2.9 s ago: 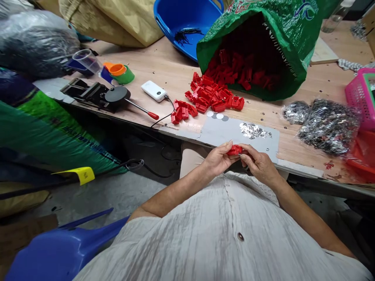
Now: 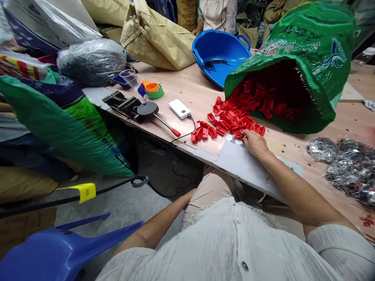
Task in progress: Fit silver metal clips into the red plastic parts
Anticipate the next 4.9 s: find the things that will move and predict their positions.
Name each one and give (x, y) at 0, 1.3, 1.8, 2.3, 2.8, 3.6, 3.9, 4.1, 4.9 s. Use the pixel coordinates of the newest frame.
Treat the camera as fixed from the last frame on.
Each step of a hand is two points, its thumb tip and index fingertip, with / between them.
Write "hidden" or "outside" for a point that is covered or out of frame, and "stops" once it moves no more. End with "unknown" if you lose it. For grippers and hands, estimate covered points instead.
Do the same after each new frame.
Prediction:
red plastic part: (240, 135) (236, 151) (236, 151) (238, 152) (258, 174) (265, 185) (266, 189) (264, 191) (266, 195)
small yellow-handled screwdriver: hidden (303, 171) (302, 176) (301, 181) (280, 180) (290, 185) (285, 190) (284, 193) (294, 187)
right hand: (243, 137)/(242, 134) (301, 173)/(298, 168) (298, 170)/(295, 170) (299, 182)/(297, 181) (275, 182)/(272, 180) (277, 186)/(277, 185) (273, 188)/(277, 189) (272, 190)/(276, 190) (283, 187)/(281, 183)

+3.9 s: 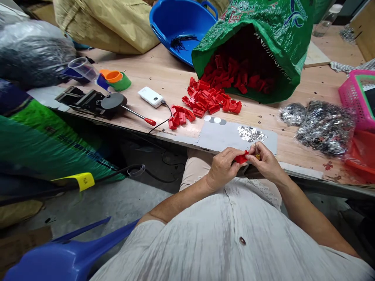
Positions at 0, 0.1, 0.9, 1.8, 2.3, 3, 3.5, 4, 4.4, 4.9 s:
red plastic part: (241, 158) (240, 160) (242, 162) (236, 152) (240, 151) (232, 146) (232, 145) (232, 144) (232, 145) (230, 147)
small yellow-handled screwdriver: (257, 155) (256, 157) (266, 151) (270, 138) (256, 153) (253, 154) (246, 152) (245, 151) (239, 150) (247, 151)
left hand: (244, 161)/(247, 154) (245, 163)/(246, 156) (243, 168)/(242, 157) (238, 155)/(238, 142) (244, 158)/(244, 145) (238, 153)/(233, 143) (236, 151)/(238, 141) (236, 150)/(237, 143) (236, 150)/(237, 143) (238, 152)/(234, 144)
right hand: (246, 154)/(251, 156) (245, 157)/(250, 156) (257, 153)/(256, 150) (260, 142)/(262, 139) (244, 154)/(247, 152) (248, 153)/(242, 146) (242, 152)/(237, 150) (243, 151)/(237, 150) (240, 150)/(237, 152) (247, 153)/(242, 148)

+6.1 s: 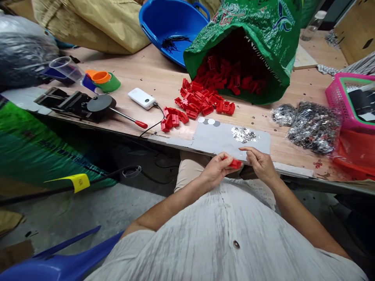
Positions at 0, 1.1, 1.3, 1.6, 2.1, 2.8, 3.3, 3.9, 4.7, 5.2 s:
red plastic part: hidden hidden hidden hidden (218, 132) (234, 152) (235, 157) (234, 158) (237, 160) (235, 162)
small yellow-handled screwdriver: (243, 169) (264, 137) (267, 140) (266, 142) (263, 143) (251, 152) (254, 161) (253, 159) stops
left hand: (235, 159)/(231, 163) (211, 130)/(211, 123) (204, 122)/(203, 113) (203, 114)/(204, 110) (217, 136)/(212, 133) (237, 157)/(239, 147) (240, 167)/(240, 152) (239, 167)/(238, 153) (244, 168)/(244, 154) (239, 167)/(241, 158)
right hand: (248, 152)/(241, 149) (259, 137)/(259, 138) (260, 140)/(261, 140) (259, 141)/(260, 142) (259, 142)/(259, 142) (242, 151)/(242, 150) (246, 157)/(240, 157) (244, 160)/(238, 159) (241, 158)/(246, 159) (241, 160)/(241, 156)

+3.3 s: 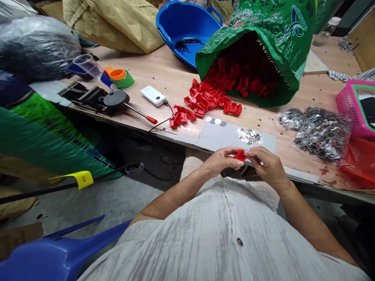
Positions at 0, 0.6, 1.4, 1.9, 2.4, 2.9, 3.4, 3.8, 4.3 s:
red plastic part: (240, 156) (239, 157) (241, 160) (239, 161) (240, 162) (233, 152) stops
small yellow-handled screwdriver: (259, 162) (258, 160) (256, 157) (256, 159) (254, 159) (257, 142) (259, 141) (258, 143) (261, 141)
left hand: (245, 166)/(245, 152) (243, 166)/(243, 153) (248, 167)/(249, 154) (244, 166)/(245, 158) (242, 168)/(242, 159) (234, 155)/(234, 144) (232, 152)/(232, 142) (235, 150)/(234, 141) (236, 150)/(234, 143)
right hand: (250, 157)/(245, 156) (248, 159)/(243, 158) (246, 158)/(250, 159) (245, 160)/(245, 156) (245, 163)/(245, 160) (254, 143)/(252, 142) (254, 141)/(254, 142) (253, 142)/(251, 142) (257, 142)/(257, 143)

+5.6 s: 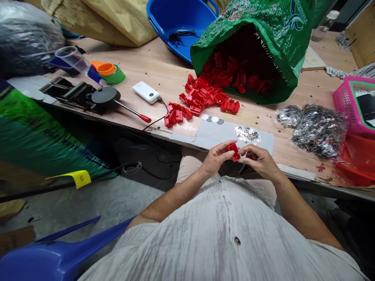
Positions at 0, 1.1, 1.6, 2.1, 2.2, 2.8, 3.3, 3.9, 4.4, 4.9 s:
red plastic part: (234, 151) (228, 145) (229, 144) (230, 146) (231, 147) (234, 150) (225, 145) stops
small yellow-handled screwdriver: (244, 164) (242, 152) (244, 152) (243, 155) (245, 156) (249, 150) (241, 149) (242, 149) (240, 152) (237, 154)
left hand: (234, 153)/(236, 142) (232, 152)/(234, 143) (234, 152)/(235, 141) (235, 151)/(237, 139) (235, 153)/(238, 140) (238, 160)/(239, 146) (230, 152)/(231, 143) (234, 153)/(237, 140) (232, 153)/(233, 144) (229, 153)/(234, 144)
right hand: (239, 160)/(239, 155) (239, 152)/(234, 149) (239, 153)/(233, 152) (239, 156)/(235, 154) (238, 157)/(235, 155) (239, 155)/(245, 154) (240, 151)/(235, 148) (239, 151)/(237, 150) (240, 154)/(234, 149) (238, 155)/(233, 151)

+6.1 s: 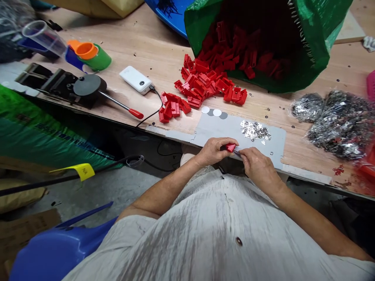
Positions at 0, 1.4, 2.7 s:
red plastic part: (231, 148) (237, 162) hidden
small yellow-handled screwdriver: (238, 155) (248, 182) hidden
left hand: (232, 153)/(238, 146) (233, 153)/(237, 156) (234, 159)/(231, 157)
right hand: (242, 156)/(239, 154) (246, 168)/(238, 154) (273, 154)/(264, 146)

